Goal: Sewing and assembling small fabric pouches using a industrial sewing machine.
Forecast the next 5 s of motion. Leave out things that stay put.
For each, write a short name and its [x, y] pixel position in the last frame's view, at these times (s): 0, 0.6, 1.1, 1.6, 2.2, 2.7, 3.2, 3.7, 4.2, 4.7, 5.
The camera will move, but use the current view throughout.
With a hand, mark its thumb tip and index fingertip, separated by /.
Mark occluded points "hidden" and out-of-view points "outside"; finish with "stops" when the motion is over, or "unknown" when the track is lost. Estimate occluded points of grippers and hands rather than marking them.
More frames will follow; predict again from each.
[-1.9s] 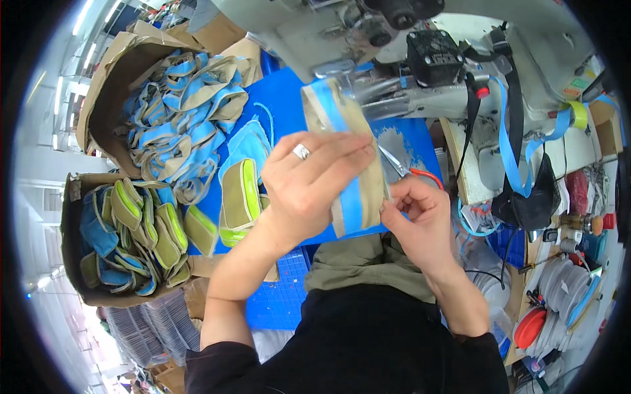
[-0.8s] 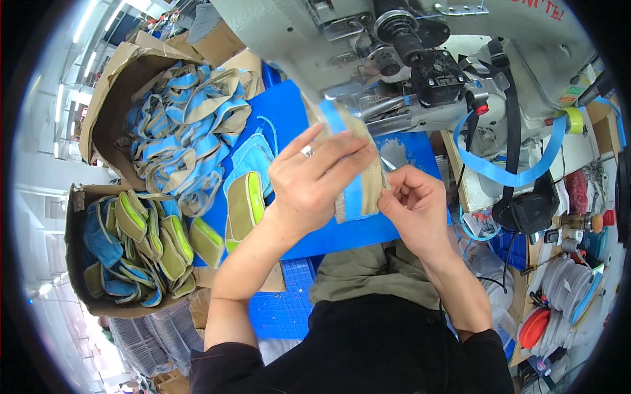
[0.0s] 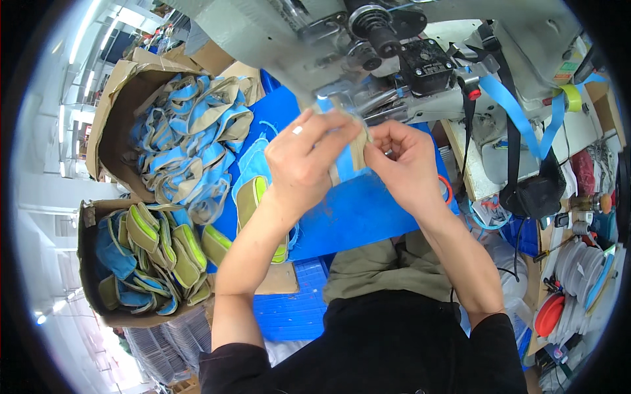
blue and khaki fabric pouch: [340, 143] [337, 137] [340, 138] [329, 127] [332, 133] [340, 140] [342, 142] [337, 146] [340, 146] [342, 139] [336, 143]
left hand: [342, 144]/[355, 125] [348, 149]/[339, 130] [349, 160]/[357, 142] [310, 139]/[320, 133] [333, 125]/[340, 117] [354, 132]/[352, 122] [357, 127]/[350, 113] [325, 115]/[336, 113] [350, 131]/[351, 125] [348, 117]/[350, 114] [339, 135]/[346, 128]
right hand: [365, 147]/[364, 143] [357, 148]/[361, 137] [362, 152]/[366, 145] [352, 137]/[352, 127] [355, 144]/[360, 133] [359, 149]/[362, 138] [363, 148]/[361, 134] [362, 159]/[359, 140] [367, 170]/[365, 157] [366, 154]/[364, 142] [360, 154]/[362, 142]

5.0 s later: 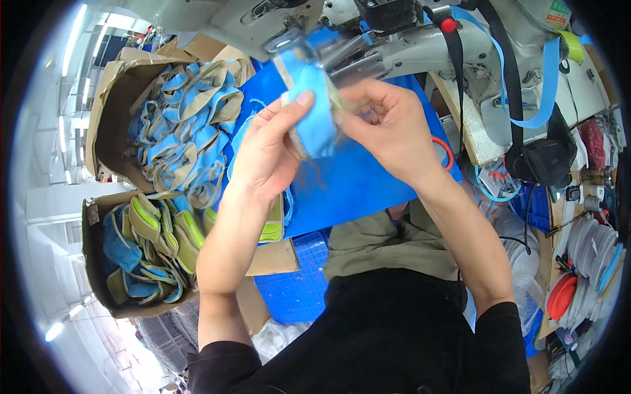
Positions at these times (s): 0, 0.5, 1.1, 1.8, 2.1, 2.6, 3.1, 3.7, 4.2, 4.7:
left hand: [308, 96]/[319, 89] [318, 90]/[324, 85] [296, 83]/[315, 80] [309, 104]/[309, 84] [298, 101]/[314, 92] [275, 76]/[299, 70] [316, 92]/[321, 84] [320, 88]/[317, 77] [300, 83]/[307, 76] [321, 86]/[310, 68]
right hand: [335, 115]/[338, 103] [337, 111]/[337, 101] [337, 104]/[339, 87] [331, 97]/[331, 91] [336, 108]/[334, 89] [336, 106]/[340, 98] [339, 110]/[340, 98] [335, 99]/[337, 89] [330, 109]/[334, 99] [326, 123]/[334, 113]

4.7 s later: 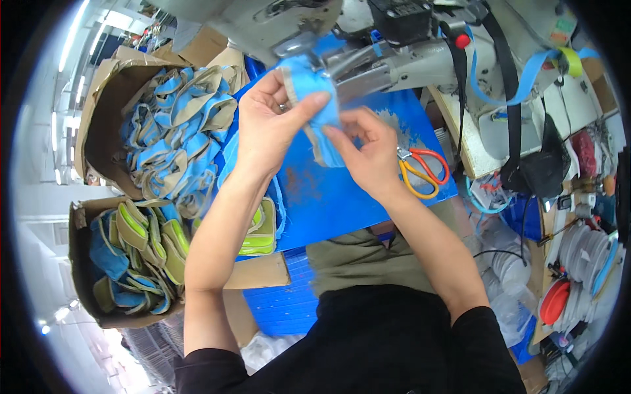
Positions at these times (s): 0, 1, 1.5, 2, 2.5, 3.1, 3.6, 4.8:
blue and khaki fabric pouch: [315, 110] [324, 140] [330, 130] [326, 132] [330, 127] [336, 121] [323, 130] [300, 90]
left hand: [326, 96]/[314, 76] [334, 86]/[313, 65] [336, 92]/[311, 64] [338, 92]/[310, 63] [330, 88]/[308, 62] [332, 83]/[311, 61] [306, 57]/[312, 53] [296, 70]/[312, 81]
right hand: [326, 135]/[334, 124] [351, 145]/[349, 134] [343, 128]/[342, 117] [347, 130]/[343, 119] [361, 123]/[354, 116] [365, 106]/[362, 96] [349, 133]/[344, 123] unknown

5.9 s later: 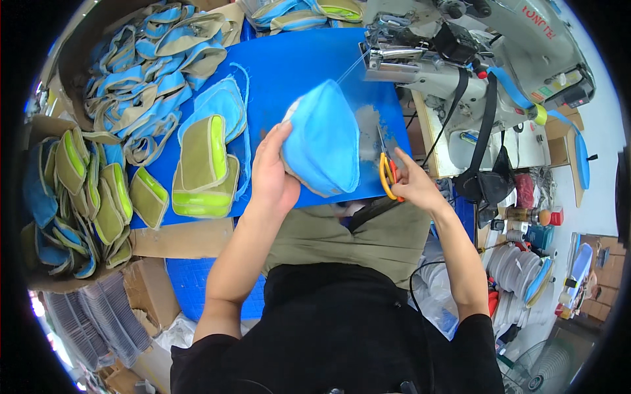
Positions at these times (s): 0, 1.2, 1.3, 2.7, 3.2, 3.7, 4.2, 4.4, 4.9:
blue and khaki fabric pouch: [321, 140] [309, 173] [308, 174] [342, 219] [333, 218] [328, 219] [329, 218] [333, 212] [349, 198]
scissors with red and yellow handles: [386, 163] [383, 145] stops
left hand: [287, 123]/[303, 114] [318, 228]/[322, 216] [317, 230]/[320, 217] [305, 197]/[316, 193] [280, 199]/[303, 198] [276, 195]/[298, 201] [285, 192]/[308, 204] [303, 181]/[321, 198] [327, 200]/[324, 178]
right hand: [397, 188]/[399, 152] [352, 184]/[346, 165] [352, 191]/[339, 173] [359, 182]/[369, 195] [362, 192]/[379, 198] [356, 196]/[373, 206] [362, 196]/[374, 206] [365, 197]/[365, 199] [384, 173]/[395, 193]

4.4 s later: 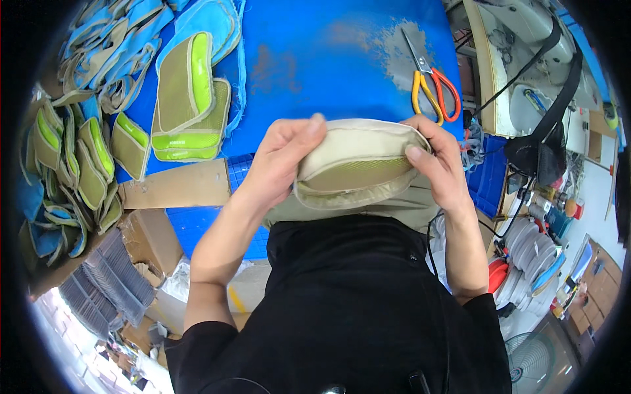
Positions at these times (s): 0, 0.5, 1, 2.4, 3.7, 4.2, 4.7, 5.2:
blue and khaki fabric pouch: [357, 164] [387, 144] [395, 166] [354, 180] [352, 91] [347, 92] [307, 110] outside
left hand: [312, 116]/[339, 142] [348, 144]/[345, 111] [352, 124]/[356, 127] [345, 145]/[359, 141] [247, 173]/[228, 143] [251, 195]/[229, 172] [229, 123]/[221, 90] unknown
right hand: [406, 147]/[403, 147] [435, 116]/[447, 146] [445, 121]/[443, 143] [407, 120]/[398, 151] [407, 76]/[398, 64] [393, 91]/[411, 96] [356, 68]/[353, 80] [299, 34]/[299, 25]

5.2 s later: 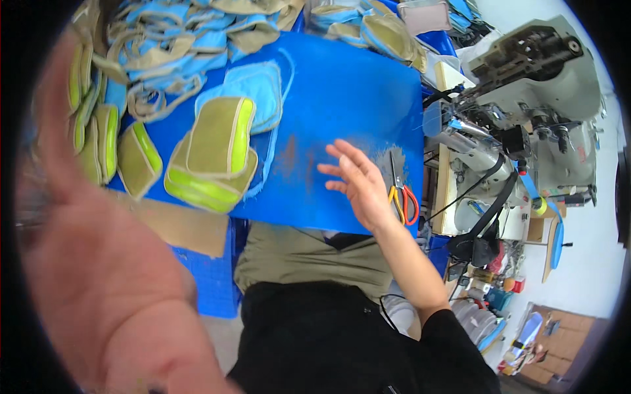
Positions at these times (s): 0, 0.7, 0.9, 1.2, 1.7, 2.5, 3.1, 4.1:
blue and khaki fabric loop with zipper: hidden hidden hidden hidden hidden [172, 4] [225, 89] [317, 201]
right hand: [347, 156]/[339, 142] [383, 244]/[386, 220] [377, 231]/[378, 211] [393, 223]/[397, 208] [391, 220]/[401, 205] [387, 219]/[398, 203] [377, 224]/[396, 201] [329, 267]/[336, 262]

